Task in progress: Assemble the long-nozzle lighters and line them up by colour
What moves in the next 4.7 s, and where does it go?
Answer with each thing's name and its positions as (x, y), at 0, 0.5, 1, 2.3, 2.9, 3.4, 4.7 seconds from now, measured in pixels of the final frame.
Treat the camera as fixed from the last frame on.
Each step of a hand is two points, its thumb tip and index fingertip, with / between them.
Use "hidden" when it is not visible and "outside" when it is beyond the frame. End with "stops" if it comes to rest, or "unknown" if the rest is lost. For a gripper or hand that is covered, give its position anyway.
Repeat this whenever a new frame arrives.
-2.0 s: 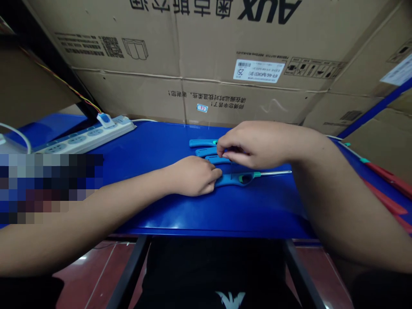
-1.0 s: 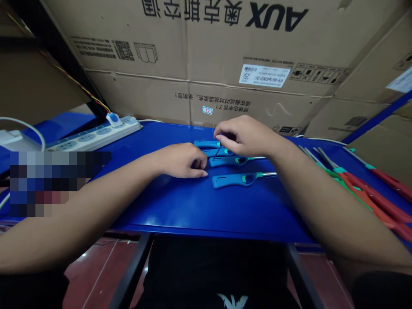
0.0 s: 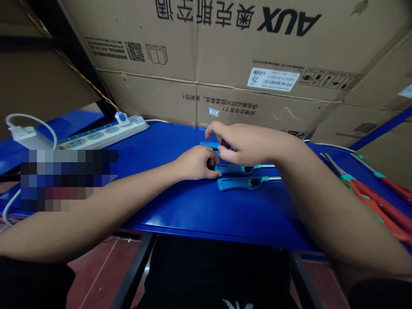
left hand: (219, 175)/(215, 168) (219, 177)/(218, 168) (220, 177)/(218, 167) (220, 176)/(217, 168) (220, 176)/(218, 168) (221, 176)/(216, 169) (216, 164)/(215, 163)
right hand: (216, 153)/(206, 142) (220, 151)/(216, 144) (221, 150)/(216, 142) (221, 149)/(219, 147) (223, 152)/(218, 145) (223, 154)/(216, 147) (236, 143)/(237, 147)

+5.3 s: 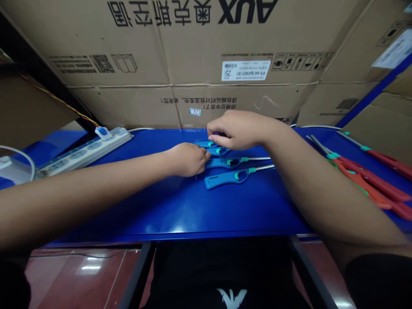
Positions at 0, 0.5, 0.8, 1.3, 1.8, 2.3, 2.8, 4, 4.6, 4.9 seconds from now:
small purple-handled screwdriver: hidden hidden hidden hidden hidden hidden (216, 131) (182, 138) (193, 139) (193, 140)
left hand: (204, 165)/(202, 162) (207, 164)/(202, 163) (208, 162)/(198, 164) (208, 162)/(200, 163) (208, 162)/(200, 163) (201, 169)/(194, 173) (189, 158)/(188, 158) (198, 166)/(195, 158) stops
right hand: (214, 140)/(215, 143) (213, 141)/(214, 144) (213, 141)/(214, 144) (212, 141)/(214, 144) (211, 141)/(214, 143) (212, 141)/(214, 144) (208, 136)/(208, 138) (183, 145)/(180, 141) (188, 144)/(177, 137) (191, 145)/(179, 138)

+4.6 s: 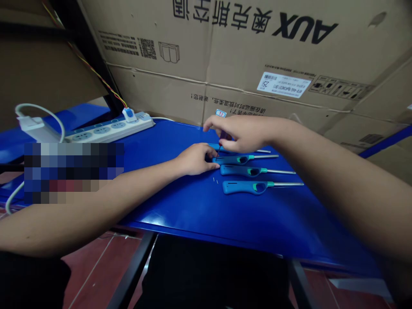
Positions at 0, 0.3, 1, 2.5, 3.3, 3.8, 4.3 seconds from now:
small purple-handled screwdriver: (221, 140) (222, 141) hidden (245, 126) (245, 128) hidden hidden
left hand: (218, 166)/(216, 159) (218, 166)/(216, 160) (217, 166)/(214, 161) (212, 159)/(214, 162) (219, 157)/(215, 155) (222, 156)/(213, 153) (222, 176)/(213, 177)
right hand: (217, 144)/(205, 135) (219, 145)/(207, 136) (220, 142)/(213, 135) (237, 132)/(236, 135) (238, 132)/(237, 135) (235, 133)/(234, 136) (231, 139)/(230, 141)

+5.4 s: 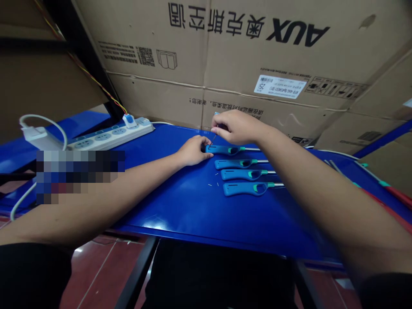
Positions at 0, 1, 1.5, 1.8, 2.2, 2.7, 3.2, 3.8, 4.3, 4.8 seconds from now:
blue long-nozzle lighter: (229, 150) (233, 156) (236, 159) stops
small purple-handled screwdriver: (216, 132) (207, 199) (208, 203) (217, 201) (251, 149) (255, 138) (226, 137) (221, 138) stops
left hand: (212, 156)/(210, 146) (217, 165)/(216, 159) (218, 166)/(218, 156) (218, 166)/(218, 157) (211, 162)/(222, 155) (213, 162)/(217, 156) (219, 166)/(217, 155) stops
right hand: (214, 131)/(214, 133) (205, 161)/(205, 157) (196, 210)/(215, 204) (210, 203)/(224, 209) (238, 158)/(247, 160) (242, 147)/(247, 146) (219, 138)/(222, 140) (215, 144)/(210, 137) (215, 138)/(211, 136) (217, 141)/(205, 130)

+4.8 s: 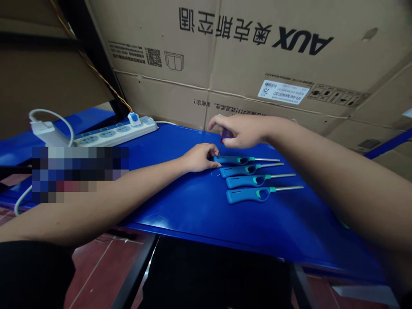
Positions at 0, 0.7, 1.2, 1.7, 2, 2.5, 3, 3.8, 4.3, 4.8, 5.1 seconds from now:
blue long-nozzle lighter: (256, 194) (256, 194) (256, 194) (256, 194) (256, 194) (256, 194) (256, 194) (256, 194) (256, 193) (262, 199) (263, 200)
small purple-handled screwdriver: (223, 139) (222, 139) (221, 139) (221, 141) (221, 142) (233, 138) (287, 165) (296, 222) (273, 213) (273, 213) hidden
left hand: (220, 167)/(217, 157) (220, 166)/(215, 159) (221, 166)/(214, 160) (221, 166)/(214, 160) (220, 166)/(214, 160) (219, 162)/(214, 159) (216, 157)/(215, 160) (224, 153)/(214, 156) (217, 165)/(216, 166) (217, 166)/(223, 170) (209, 173)/(222, 177)
right hand: (220, 143)/(209, 131) (218, 139)/(217, 139) (219, 140)/(216, 140) (221, 146)/(208, 138) (220, 147)/(210, 140) (244, 141)/(231, 141) (293, 172)/(288, 162) (305, 230)/(300, 222) (245, 199)/(237, 166) (244, 204)/(234, 172) (243, 205)/(234, 172)

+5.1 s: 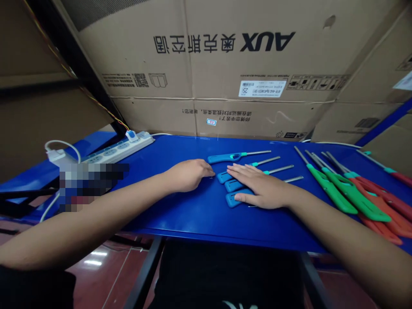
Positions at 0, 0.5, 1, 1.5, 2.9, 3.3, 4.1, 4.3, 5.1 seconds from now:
blue long-nozzle lighter: (254, 193) (254, 193) (254, 193) (254, 193) (254, 193) (254, 193) (254, 193) (252, 190) (244, 177)
blue long-nozzle lighter: (250, 180) (250, 180) (250, 180) (250, 180) (250, 180) (250, 180) (250, 180) (248, 177) (244, 166)
blue long-nozzle lighter: (241, 173) (241, 173) (241, 173) (241, 173) (241, 173) (241, 173) (241, 173) (240, 169) (237, 158)
small purple-handled screwdriver: (268, 206) (268, 206) (268, 206) (268, 206) (268, 206) (268, 206) (268, 206) (268, 206) (274, 200)
tiny silver screws: (210, 177) (207, 180) (204, 177) (205, 178) (207, 182) (206, 176) (190, 160) (181, 155) hidden
left hand: (202, 175)/(216, 178) (198, 178)/(210, 180) (198, 173)/(202, 173) (201, 172)/(204, 175) (205, 181)/(207, 183) (205, 178)/(205, 172) (190, 160)/(189, 162) (181, 155)/(180, 156) (248, 169)/(241, 152)

